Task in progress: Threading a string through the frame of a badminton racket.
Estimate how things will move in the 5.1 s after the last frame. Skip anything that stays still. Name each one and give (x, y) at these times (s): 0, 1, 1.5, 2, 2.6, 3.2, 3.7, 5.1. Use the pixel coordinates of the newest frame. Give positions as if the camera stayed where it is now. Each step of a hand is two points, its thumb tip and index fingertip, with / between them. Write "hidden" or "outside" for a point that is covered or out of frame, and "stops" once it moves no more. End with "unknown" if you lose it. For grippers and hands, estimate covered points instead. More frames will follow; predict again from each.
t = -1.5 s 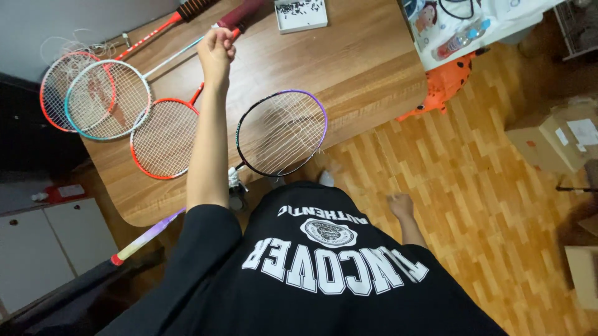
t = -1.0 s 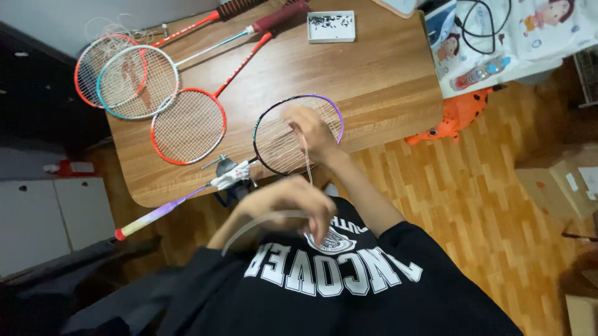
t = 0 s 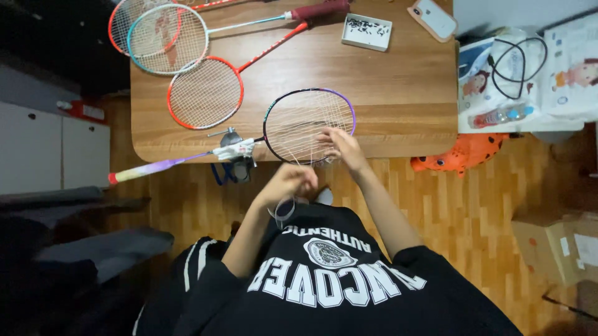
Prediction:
white racket string: (283, 207) (310, 201) (333, 217) (303, 211) (309, 187) (313, 182) (324, 167) (331, 167)
left hand: (309, 178)/(317, 185) (311, 174)/(320, 176) (324, 272)/(336, 288) (307, 176)/(315, 179) (311, 182)/(318, 189) (300, 207)/(308, 211) (320, 165)/(327, 169) (334, 172)/(339, 178)
right hand: (330, 132)/(322, 128) (325, 227)/(317, 216) (326, 134)/(321, 144) (304, 271)/(303, 272) (316, 185)/(298, 162) (312, 157)/(312, 170) (321, 200)/(327, 206) (332, 199)/(335, 191)

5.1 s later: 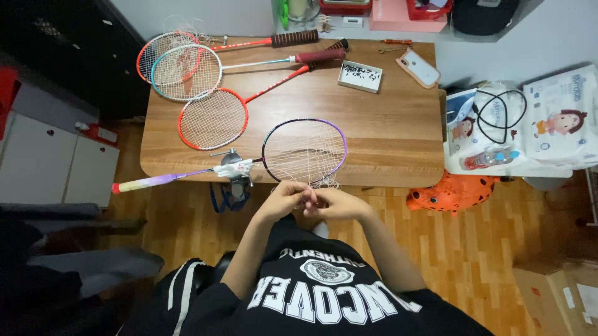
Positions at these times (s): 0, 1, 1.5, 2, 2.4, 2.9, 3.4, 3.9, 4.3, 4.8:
white racket string: (310, 187) (297, 182) (290, 189) (301, 192) (300, 206) (281, 204) (284, 209) (272, 199) (276, 206) (270, 203)
left hand: (313, 192)/(318, 197) (296, 159)/(303, 160) (282, 160)/(284, 154) (271, 158)/(272, 154) (274, 161)/(279, 156) (285, 186)/(290, 189) (286, 186)/(292, 187) (273, 177)/(279, 178) stops
right hand: (310, 217)/(313, 210) (301, 163)/(305, 181) (339, 153)/(355, 145) (339, 204)/(336, 204) (400, 263)/(402, 270) (354, 202)/(357, 200) (338, 214)/(336, 216) (376, 235)/(384, 234) (328, 177)/(334, 177) (327, 188)/(329, 190)

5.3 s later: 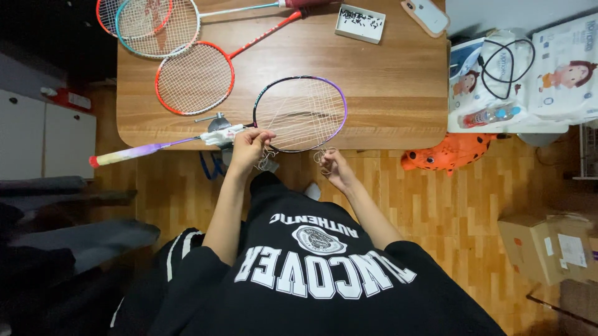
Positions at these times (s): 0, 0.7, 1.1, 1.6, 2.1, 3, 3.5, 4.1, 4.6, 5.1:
white racket string: (266, 161) (260, 164) (277, 170) (288, 185) (273, 184) (282, 171) (285, 171) (284, 184) (288, 161) (285, 172)
left hand: (267, 134)/(275, 134) (260, 140)/(267, 140) (269, 187)/(276, 196) (287, 210)/(288, 222) (274, 145)/(283, 145) (269, 167)/(277, 174) (278, 140)/(284, 144) (283, 207)/(285, 216) (282, 141)/(291, 142) (282, 141)/(289, 141)
right hand: (326, 154)/(328, 153) (334, 152)/(336, 153) (334, 142)/(338, 139) (280, 163)/(276, 167) (283, 218)/(287, 217) (298, 144)/(295, 150) (292, 181)/(289, 185) (281, 165)/(276, 172) (288, 178)/(288, 185) (286, 175)/(288, 179)

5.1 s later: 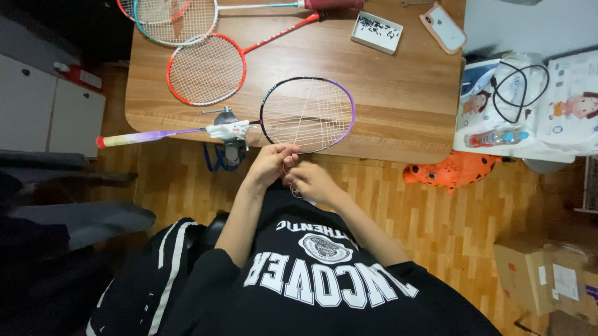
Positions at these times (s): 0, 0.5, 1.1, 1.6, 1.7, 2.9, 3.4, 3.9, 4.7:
white racket string: (291, 177) (290, 161) (290, 169) (298, 180) (297, 184) (393, 106) (312, 142) (328, 149) (363, 140)
left hand: (290, 146)/(297, 146) (280, 143)/(288, 143) (286, 145)/(292, 146) (306, 152)/(312, 154) (306, 151)/(312, 152) (307, 164)/(314, 168) (322, 174)/(326, 173) (323, 166)/(330, 173) (357, 182)/(363, 190)
right hand: (291, 180)/(293, 185) (325, 139)/(329, 133) (321, 124)/(324, 126) (311, 131)/(309, 123) (312, 127)/(309, 123) (431, 117)/(425, 113) (304, 139)/(298, 142) (327, 110)/(316, 96) (349, 70)/(346, 70)

